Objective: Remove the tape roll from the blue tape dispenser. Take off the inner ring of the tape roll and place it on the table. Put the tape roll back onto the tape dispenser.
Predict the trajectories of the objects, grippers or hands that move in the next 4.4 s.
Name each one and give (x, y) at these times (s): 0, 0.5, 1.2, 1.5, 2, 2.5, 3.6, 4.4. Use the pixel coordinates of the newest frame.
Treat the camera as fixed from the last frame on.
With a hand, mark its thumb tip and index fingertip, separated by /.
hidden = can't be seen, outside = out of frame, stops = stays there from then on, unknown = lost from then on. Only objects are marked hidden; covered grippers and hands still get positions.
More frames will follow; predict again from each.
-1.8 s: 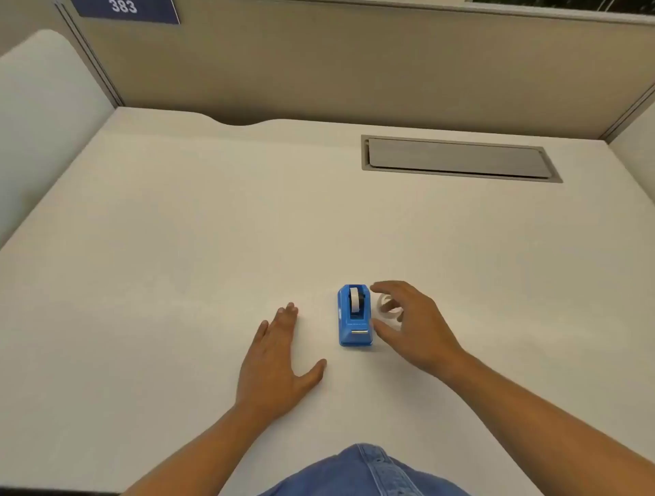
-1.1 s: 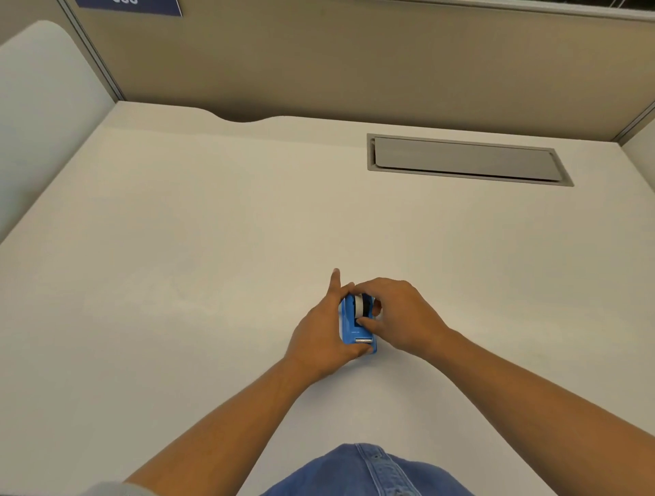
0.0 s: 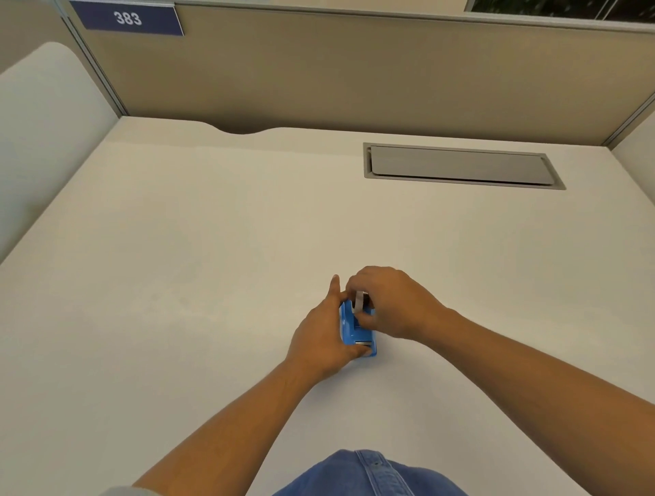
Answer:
white tape core ring: (360, 301) (378, 331) (390, 341) (390, 346) (399, 332) (430, 315) hidden hidden
black plastic spindle: (366, 301) (372, 331) (380, 339) (380, 343) (375, 335) (370, 340) (364, 345) (362, 337)
clear tape roll: (398, 317) (398, 317) (398, 317) (398, 317) (398, 317) (398, 317) (398, 314) (395, 350)
left hand: (376, 344)/(336, 274) (379, 342)/(367, 316) (376, 345)/(380, 326) (382, 355)/(377, 329) (371, 344)/(369, 324) (366, 349)/(364, 330) (361, 356)/(357, 335) (358, 346)/(357, 324)
right hand: (359, 314)/(351, 302) (376, 346)/(368, 333) (385, 363)/(393, 328) (382, 365)/(395, 331) (396, 357)/(408, 316) (425, 329)/(428, 299) (396, 321)/(387, 288) (390, 356)/(392, 317)

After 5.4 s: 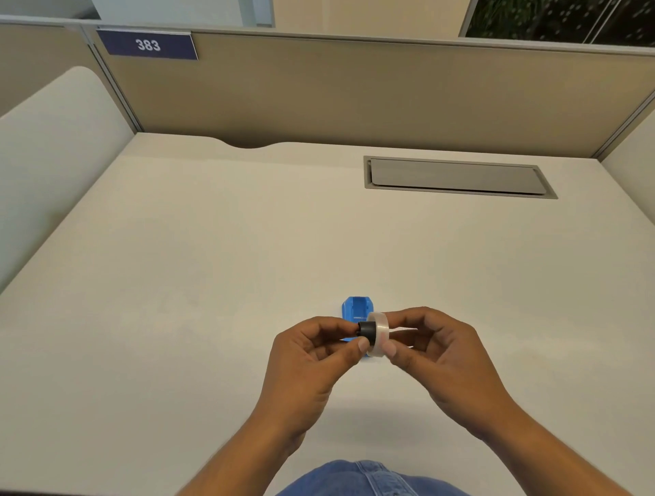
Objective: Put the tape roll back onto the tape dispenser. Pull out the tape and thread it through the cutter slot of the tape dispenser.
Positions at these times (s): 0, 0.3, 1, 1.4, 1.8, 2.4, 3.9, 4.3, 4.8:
black plastic spindle: (367, 332) (368, 332) (375, 325) (357, 312) (356, 307) (361, 314) stops
clear tape roll: (380, 334) (379, 333) (368, 322) (362, 307) (361, 303) (361, 307) (359, 310) stops
left hand: (369, 343)/(364, 325) (364, 337)/(364, 324) (360, 324)/(363, 318) (354, 308)/(360, 305) (351, 305)/(357, 299) (353, 311)/(346, 289) (354, 312)/(358, 300) (352, 299)/(360, 301) (353, 294)/(357, 295)
right hand: (386, 347)/(383, 322) (391, 335)/(378, 325) (383, 327)/(375, 319) (373, 312)/(370, 308) (373, 309)/(368, 304) (372, 319)/(366, 296) (356, 321)/(355, 298) (355, 320)/(355, 301) (356, 323)/(359, 293)

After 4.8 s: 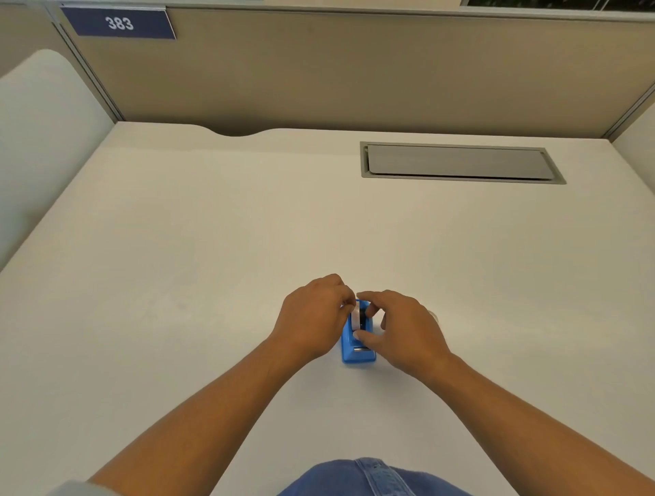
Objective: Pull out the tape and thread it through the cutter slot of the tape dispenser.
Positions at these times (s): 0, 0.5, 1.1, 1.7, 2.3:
left hand: (350, 297)/(355, 297) (359, 315)/(358, 302) (357, 353)/(350, 288) (364, 356)/(348, 289) (371, 351)/(350, 290)
right hand: (354, 327)/(356, 294) (361, 315)/(360, 315) (369, 327)/(365, 329) (367, 379)/(373, 374) (381, 365)/(380, 353)

